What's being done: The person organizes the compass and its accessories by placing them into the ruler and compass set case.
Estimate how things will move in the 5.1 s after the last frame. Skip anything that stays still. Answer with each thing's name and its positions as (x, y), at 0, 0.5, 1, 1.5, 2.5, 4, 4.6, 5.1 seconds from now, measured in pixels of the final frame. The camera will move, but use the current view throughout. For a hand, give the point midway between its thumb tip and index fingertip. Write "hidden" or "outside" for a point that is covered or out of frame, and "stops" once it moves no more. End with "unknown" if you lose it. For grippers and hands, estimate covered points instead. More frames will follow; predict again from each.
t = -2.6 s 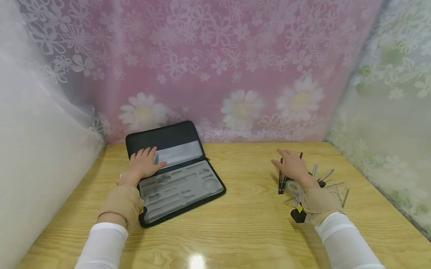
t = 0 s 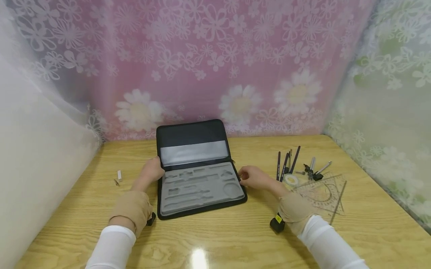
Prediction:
black zip case with gray foam insert: (199, 168) (210, 170) (214, 172) stops
dark blue pencil: (278, 168) (278, 168) (278, 168) (278, 168) (273, 161) (208, 183) stops
left hand: (165, 167) (177, 164) (181, 165) (181, 168) (182, 168) (195, 184) (193, 186) (192, 187)
right hand: (244, 179) (256, 186) (266, 186) (283, 178) (279, 173) (232, 182) stops

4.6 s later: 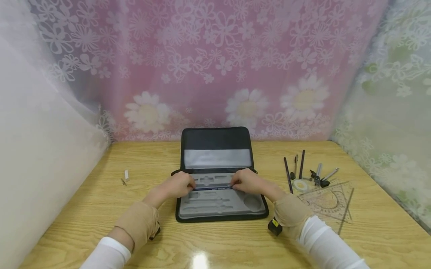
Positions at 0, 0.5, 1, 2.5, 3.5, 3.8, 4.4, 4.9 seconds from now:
dark blue pencil: (288, 176) (288, 176) (288, 176) (282, 165) (221, 180) (216, 184) stops
right hand: (237, 187) (237, 187) (238, 186) (292, 183) (247, 184) (242, 184) (236, 185) (236, 185)

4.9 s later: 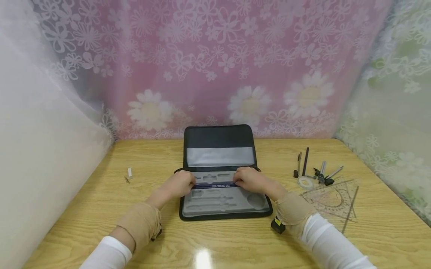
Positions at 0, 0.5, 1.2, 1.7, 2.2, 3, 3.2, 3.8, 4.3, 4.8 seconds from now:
dark blue pencil: (306, 161) (306, 161) (306, 161) (306, 161) (306, 160) (308, 152) (294, 145) (241, 161) (227, 179) (218, 182)
right hand: (238, 183) (240, 183) (272, 163) (306, 167) (306, 174) (311, 169) (303, 166) (267, 174) (255, 181) (248, 182)

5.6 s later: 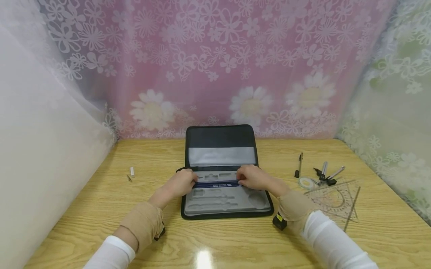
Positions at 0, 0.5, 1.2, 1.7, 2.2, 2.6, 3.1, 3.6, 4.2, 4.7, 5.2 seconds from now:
left hand: (201, 182) (200, 181) (197, 184) (197, 185) (199, 185) (202, 189) (202, 193) (198, 188) stops
right hand: (243, 181) (241, 181) (242, 181) (243, 181) (244, 181) (244, 181) (247, 180) (249, 181) (279, 165) (303, 169) (303, 171)

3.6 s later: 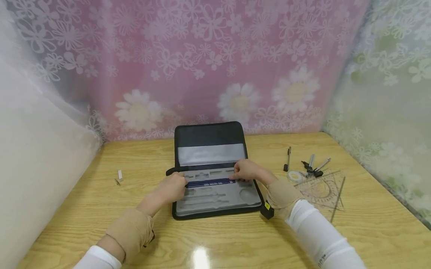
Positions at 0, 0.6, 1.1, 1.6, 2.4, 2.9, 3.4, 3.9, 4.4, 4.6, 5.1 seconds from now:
silver and black mechanical pencil: (289, 157) (289, 157) (289, 157) (287, 153) (289, 152) (276, 154) (251, 165) (232, 170) (226, 172) stops
left hand: (189, 188) (190, 188) (191, 188) (190, 188) (190, 188) (190, 188) (190, 188) (191, 188) (191, 188) (191, 188) (214, 174)
right hand: (239, 178) (269, 160) (291, 162) (291, 165) (298, 162) (286, 163) (262, 169) (248, 169) (241, 168) stops

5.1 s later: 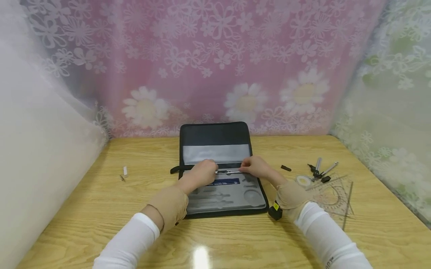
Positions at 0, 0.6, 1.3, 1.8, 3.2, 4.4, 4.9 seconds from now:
left hand: (218, 175) (224, 173) (227, 173) stops
right hand: (245, 170) (245, 170) (247, 172) (246, 172) (255, 171) stops

